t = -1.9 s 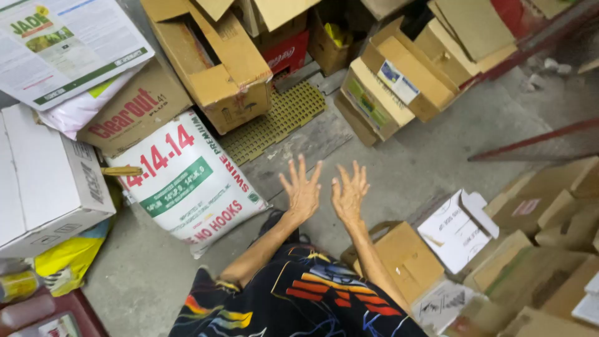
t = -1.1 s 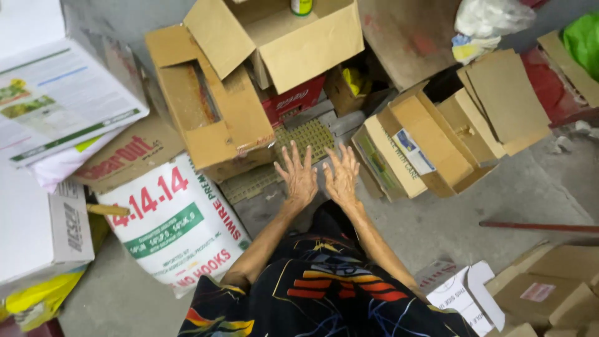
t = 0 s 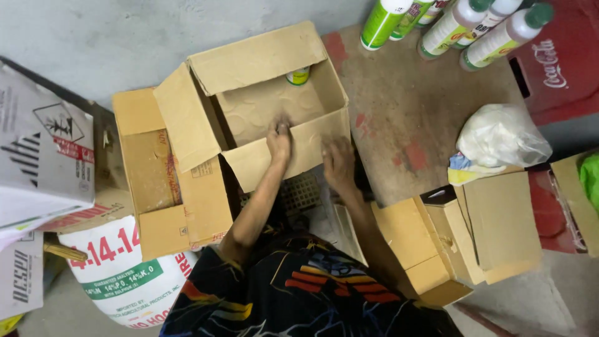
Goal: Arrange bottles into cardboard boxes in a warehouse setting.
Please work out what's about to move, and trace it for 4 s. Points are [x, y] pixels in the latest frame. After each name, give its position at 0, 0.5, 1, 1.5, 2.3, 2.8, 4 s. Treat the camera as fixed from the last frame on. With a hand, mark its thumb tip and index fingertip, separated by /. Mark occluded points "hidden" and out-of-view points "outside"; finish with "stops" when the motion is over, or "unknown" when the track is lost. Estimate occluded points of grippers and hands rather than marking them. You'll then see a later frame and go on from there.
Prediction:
white bottle with green cap and yellow label: [298, 76] [298, 76] [295, 64] [301, 73] [411, 259] [416, 328] outside
left hand: [285, 121]/[282, 112] [258, 53]/[272, 58] [249, 32]/[259, 40] [278, 63]/[289, 67] [392, 230]/[399, 243] outside outside
right hand: [326, 150]/[326, 138] [301, 100]/[305, 91] [291, 56]/[307, 40] [301, 64]/[317, 46] [462, 284]/[486, 281] outside outside

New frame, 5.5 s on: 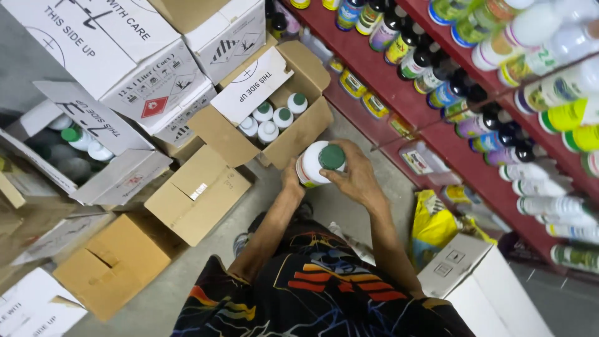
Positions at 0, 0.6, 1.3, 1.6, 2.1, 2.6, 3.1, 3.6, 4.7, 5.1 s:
white bottle with green cap and yellow label: [319, 164] [302, 114] [290, 52] [294, 53] [261, 46] [256, 66] [258, 67] [258, 67] hidden hidden
white bottle with green cap: [297, 103] [297, 103] [297, 103] [297, 103] [297, 103] [297, 103] [291, 100] [281, 87] [275, 103] [275, 103]
open brown carton with white THIS SIDE UP flap: [265, 108] [265, 108] [265, 108] [269, 102] [264, 90] [256, 82] [256, 83] [260, 86] [267, 106] [267, 106]
left hand: [291, 157]/[301, 156] [286, 133]/[295, 133] [266, 107]/[263, 120] [251, 94]/[257, 98] [228, 72]/[239, 73] [231, 70]/[242, 76] [232, 73]/[242, 76] [237, 75]/[246, 80] [262, 149]/[243, 150] [253, 188]/[232, 197]
right hand: [322, 173]/[331, 143] [308, 120]/[310, 97] [308, 86]/[313, 70] [309, 82]/[314, 66] [277, 74]/[277, 58] [260, 81]/[263, 69] [293, 104]/[293, 92] [282, 89]/[283, 79] [263, 135]/[249, 126] [256, 174]/[238, 168]

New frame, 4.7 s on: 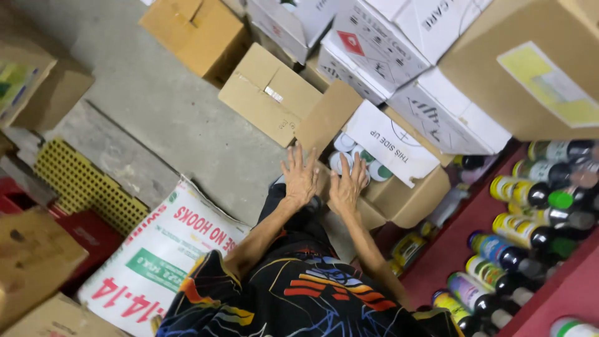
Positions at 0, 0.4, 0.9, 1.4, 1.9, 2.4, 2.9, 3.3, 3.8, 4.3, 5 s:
open white carton of mixed bottles: [292, 21] [292, 21] [292, 21] [292, 21] outside outside outside outside outside [280, 9] [280, 9]
left hand: [317, 171]/[314, 150] [268, 168]/[257, 146] [197, 134]/[186, 112] [216, 77]/[211, 52] outside outside outside outside outside [208, 24]/[197, 2] [184, 144]/[167, 117]
right hand: [333, 172]/[341, 155] [285, 170]/[289, 150] [202, 132]/[203, 107] [226, 75]/[234, 54] [258, 10]/outside outside [302, 23]/[324, 15] [316, 28]/[339, 22] [313, 35]/[336, 26] [292, 60]/[313, 49] [235, 143]/[251, 126]

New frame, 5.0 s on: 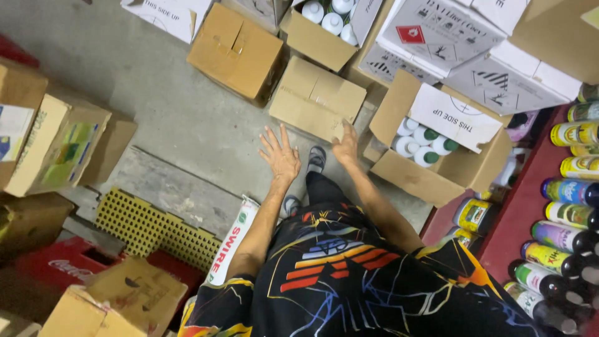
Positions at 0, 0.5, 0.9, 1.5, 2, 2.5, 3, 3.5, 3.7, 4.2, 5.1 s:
tan cardboard box with black lettering: hidden hidden hidden hidden hidden [29, 308] [29, 308] [29, 308] [29, 308] [38, 304] [49, 282]
left hand: [296, 149]/[280, 126] [285, 171]/[269, 151] [257, 175]/[234, 161] [236, 161]/[201, 148] [191, 188]/[159, 196] [127, 190]/[91, 196] [40, 197]/[6, 219] [51, 228]/[46, 243] [22, 285]/[40, 295] outside outside/[13, 313]
right hand: [334, 140]/[346, 120] [305, 168]/[306, 145] [272, 168]/[266, 146] [248, 137]/[223, 122] [189, 170]/[160, 168] [117, 172]/[84, 169] [24, 185]/outside [18, 225]/outside outside outside outside

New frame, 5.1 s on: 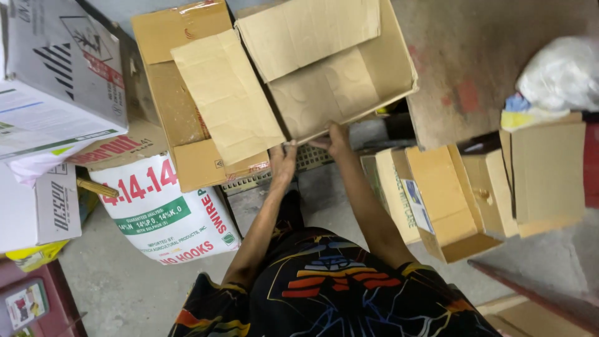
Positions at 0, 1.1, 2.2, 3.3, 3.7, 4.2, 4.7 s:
tan cardboard box with black lettering: [314, 75] [324, 110] [445, 90] [443, 68] [457, 67] [464, 178] [341, 314]
left hand: [293, 141]/[280, 132] [295, 262]/[291, 237] [406, 139]/[388, 80] [379, 58]/[390, 75] [409, 95]/[412, 113] [400, 167]/[403, 174] [383, 273]/[378, 271]
right hand: [324, 124]/[325, 118] [362, 230]/[355, 211] [488, 172]/[473, 166] [455, 152]/[454, 150] [461, 179]/[469, 178] [417, 318]/[432, 313] outside

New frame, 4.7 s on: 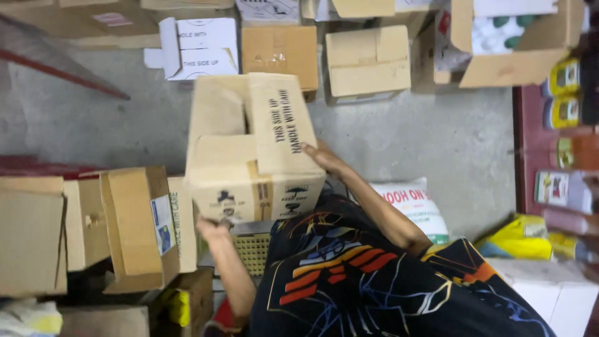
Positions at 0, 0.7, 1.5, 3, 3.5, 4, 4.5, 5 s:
tan cardboard box with black lettering: [255, 145] [353, 111] [384, 64] [385, 49] stops
left hand: [198, 212]/[204, 202] [284, 110]/[293, 109] [326, 43]/[323, 49] [349, 94]/[336, 78] [425, 87]/[420, 68] [519, 8]/outside outside outside
right hand: [300, 146]/[297, 143] [394, 133]/[394, 138] [389, 101]/[396, 102] [374, 101]/[380, 99] [435, 98]/[433, 96] [530, 2]/outside outside outside

